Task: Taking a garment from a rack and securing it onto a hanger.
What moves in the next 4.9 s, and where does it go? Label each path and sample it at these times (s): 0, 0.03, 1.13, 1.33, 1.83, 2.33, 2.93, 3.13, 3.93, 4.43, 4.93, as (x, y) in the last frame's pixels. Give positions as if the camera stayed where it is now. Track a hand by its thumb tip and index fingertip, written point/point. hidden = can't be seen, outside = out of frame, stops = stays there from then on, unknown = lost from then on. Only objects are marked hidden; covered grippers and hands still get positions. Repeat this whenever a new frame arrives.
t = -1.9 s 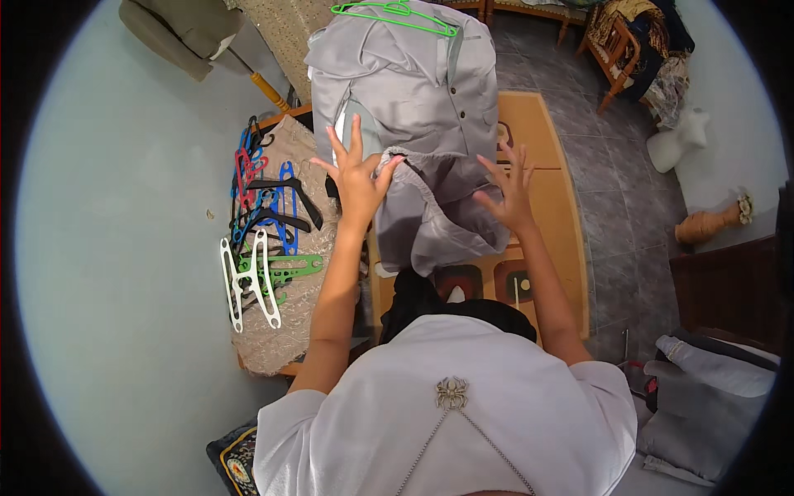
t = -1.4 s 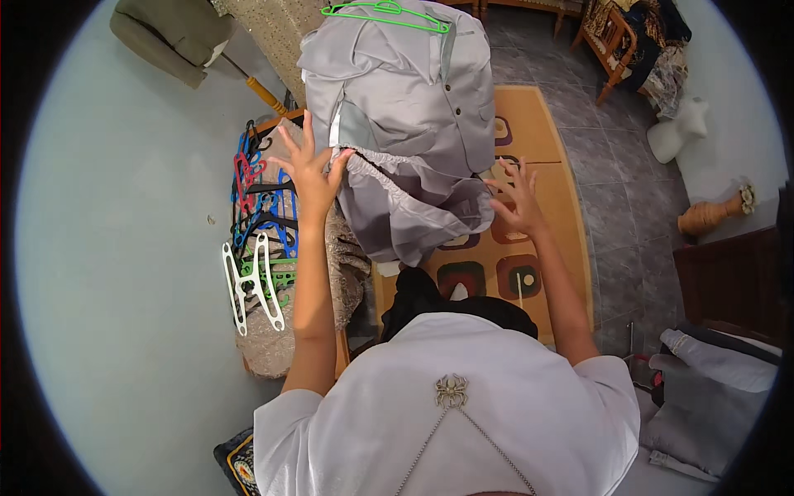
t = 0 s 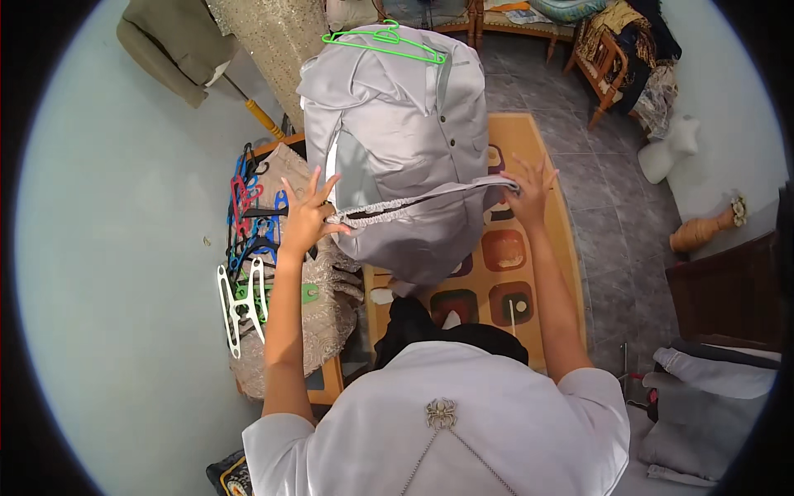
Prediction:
gray trousers: (422, 233) (421, 230) (398, 176) (397, 181) (400, 201) (424, 217) (431, 214) (426, 195) (365, 8) (362, 29) (379, 60)
left hand: (346, 231)/(325, 218) (346, 231)/(325, 218) (304, 116)/(286, 119) (309, 118)/(287, 118) (322, 137)/(286, 120) (396, 173)/(378, 158) (353, 159)/(334, 149) (344, 119)/(322, 116) outside/(314, 0) (346, 24)/(341, 20) (361, 53)/(355, 55)
right hand: (501, 189)/(502, 177) (503, 184)/(504, 172) (511, 67)/(516, 61) (497, 71)/(502, 63) (497, 88)/(498, 77) (496, 115)/(484, 105) (522, 119)/(527, 109) (512, 115)/(520, 106) (468, 0)/outside (445, 43)/(438, 26) (429, 68)/(424, 63)

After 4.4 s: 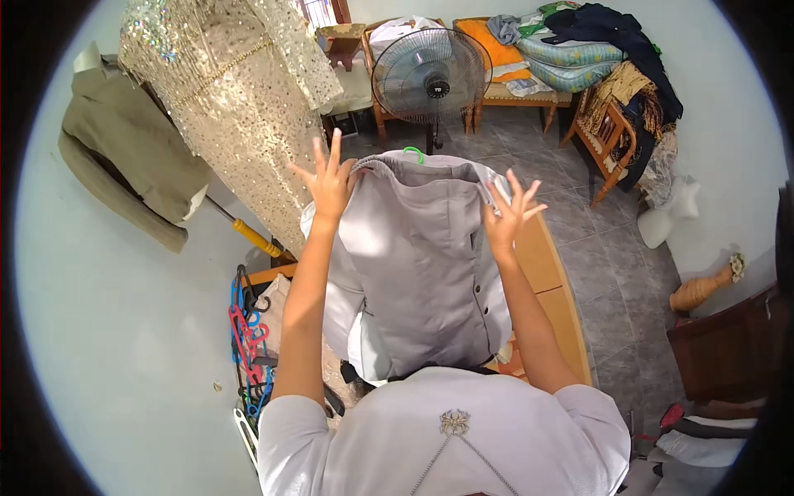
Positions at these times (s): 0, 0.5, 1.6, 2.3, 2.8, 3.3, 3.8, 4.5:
gray trousers: (416, 267) (418, 256) (426, 246) stops
bright green plastic hanger: (414, 155) (414, 155) (411, 170) (406, 170) (411, 164) (420, 183) (414, 204) (418, 228)
left hand: (359, 170)/(351, 166) (375, 196)/(365, 194) (367, 177)/(362, 178) (375, 172)/(366, 175) (377, 169)/(372, 169) (388, 184)/(386, 181) (382, 195)/(399, 180) (365, 168)/(353, 167)
right hand: (490, 206)/(484, 185) (460, 221)/(454, 215) (431, 214)/(433, 199) (433, 204)/(424, 194) (441, 200)/(452, 182) (455, 182)/(472, 172) (438, 210)/(433, 199) (422, 241)/(420, 230)

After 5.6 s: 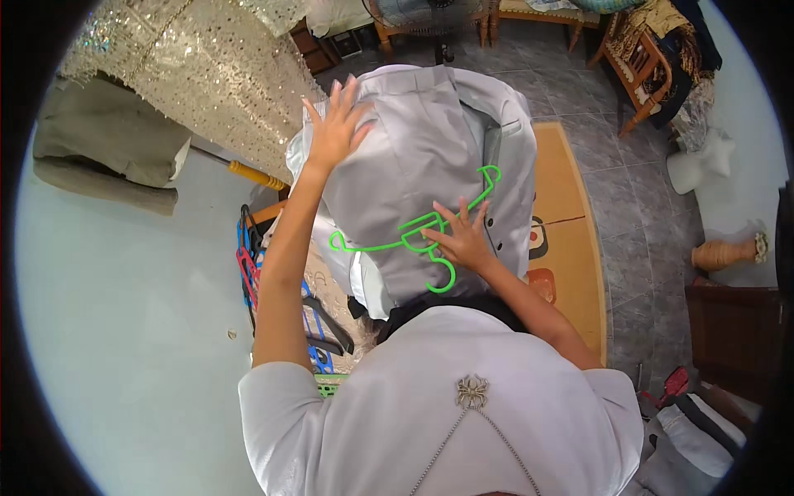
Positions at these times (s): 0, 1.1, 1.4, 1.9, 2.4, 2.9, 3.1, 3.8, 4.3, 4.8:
gray trousers: (409, 186) (408, 212) (408, 212) (418, 231) (429, 278) (442, 340) (451, 369) (469, 390) (474, 391) (447, 399)
bright green plastic hanger: (423, 232) (435, 285) (438, 285) (447, 280) (449, 315) (458, 379) (461, 411) (476, 439) (493, 422) (478, 413)
left hand: (371, 125)/(370, 103) (329, 218)/(345, 195) (399, 297)/(396, 281) (403, 300)/(397, 299) (398, 325)/(393, 321) (400, 372)/(392, 370) (396, 394)/(388, 390) (419, 398)/(407, 391) (427, 403)/(420, 401) (397, 416)/(391, 413)
right hand: (436, 241)/(425, 232) (446, 293)/(437, 285) (453, 293)/(441, 286) (455, 280)/(453, 276) (461, 309)/(464, 305) (472, 368)/(476, 363) (473, 397)/(479, 390) (488, 426)/(492, 420) (504, 412)/(512, 400) (491, 406)/(497, 398)

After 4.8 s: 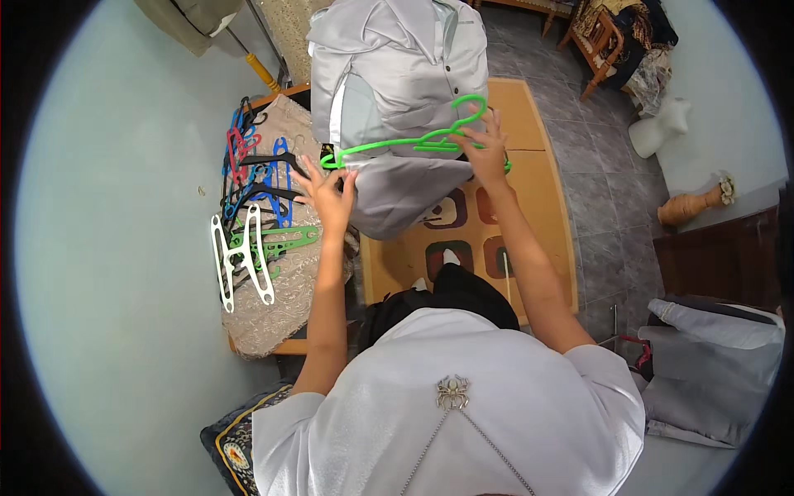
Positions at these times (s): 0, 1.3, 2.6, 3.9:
gray trousers: (407, 188) (406, 53) (402, 59) (404, 66)
bright green plastic hanger: (438, 141) outside outside outside
left hand: (355, 174)/(348, 174) outside unknown
right hand: (451, 139)/(457, 133) outside outside (424, 107)/(410, 97)

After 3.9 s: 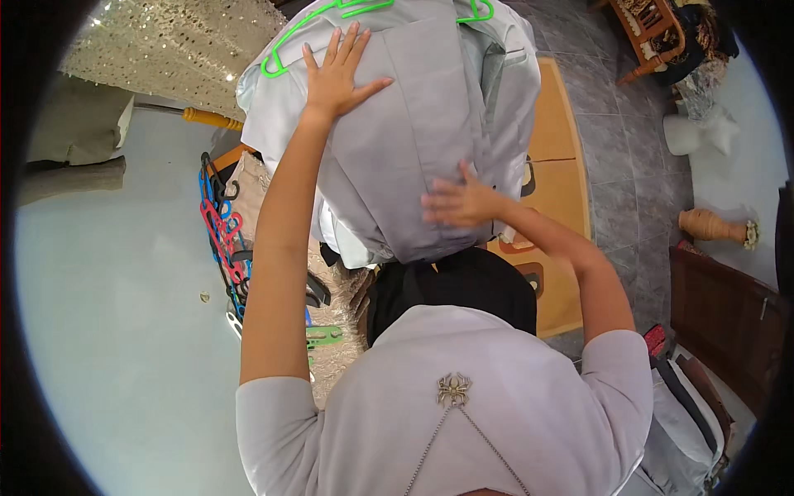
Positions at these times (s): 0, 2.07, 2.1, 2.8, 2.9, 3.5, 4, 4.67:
gray trousers: (409, 143) (422, 140) (426, 142) (440, 194) (442, 194) (441, 196) (443, 184) (428, 214)
bright green plastic hanger: (370, 5) (437, 21) (447, 26) (492, 91) (508, 96) (491, 95) (506, 81) (414, 193)
gray buttoned jacket: (502, 112) (298, 130) (298, 128) (370, 52) (370, 52) (369, 45) (353, 45) (369, 64)
left hand: (390, 81)/(368, 31) (274, 146)/(251, 116) (273, 151)/(249, 121) (296, 86)/(302, 74) (332, 126)/(341, 114) (320, 102)/(313, 104) (324, 110)/(278, 89) (249, 46)/(238, 50)
right hand: (445, 220)/(425, 214) (491, 35)/(495, 30) (503, 45)/(507, 39) (549, 95)/(555, 93) (556, 104)/(563, 102) (551, 109)/(554, 104) (562, 109)/(564, 106) (453, 169)/(456, 159)

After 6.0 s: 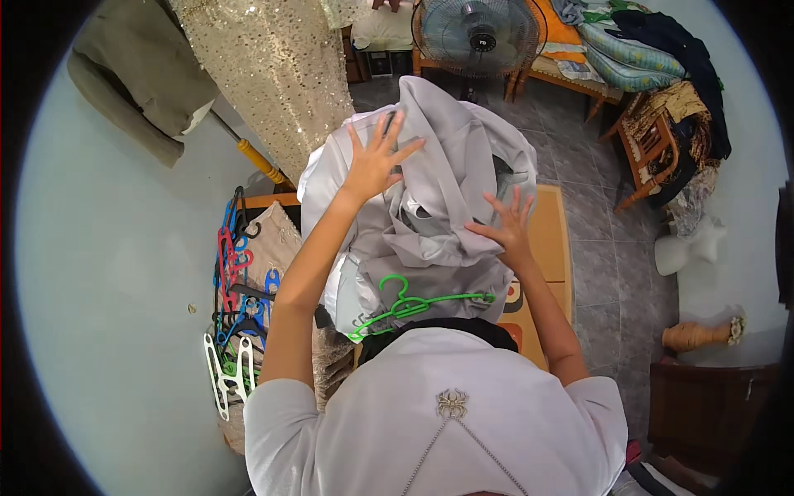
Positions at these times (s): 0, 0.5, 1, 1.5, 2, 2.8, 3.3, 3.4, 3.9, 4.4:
gray buttoned jacket: (440, 186) (467, 178) (439, 177) (479, 202) (452, 204) (435, 239) (410, 231) (412, 231) (439, 240) (442, 240)
left hand: (399, 176)/(423, 144) (382, 109)/(370, 113) (355, 200)/(364, 173) (457, 194)/(490, 162) (368, 135)/(366, 130) (448, 199)/(458, 146) (310, 185)/(320, 171) (307, 192)/(321, 177) (369, 262)/(374, 239) (365, 196)/(371, 186)
right hand: (487, 236)/(467, 228) (565, 154)/(578, 141) (490, 237)/(483, 224) (535, 199)/(531, 200) (520, 232)/(515, 222) (460, 134)/(467, 134) (471, 271)/(498, 226) (465, 284)/(472, 259) (537, 222)/(534, 214) (558, 200)/(557, 195)

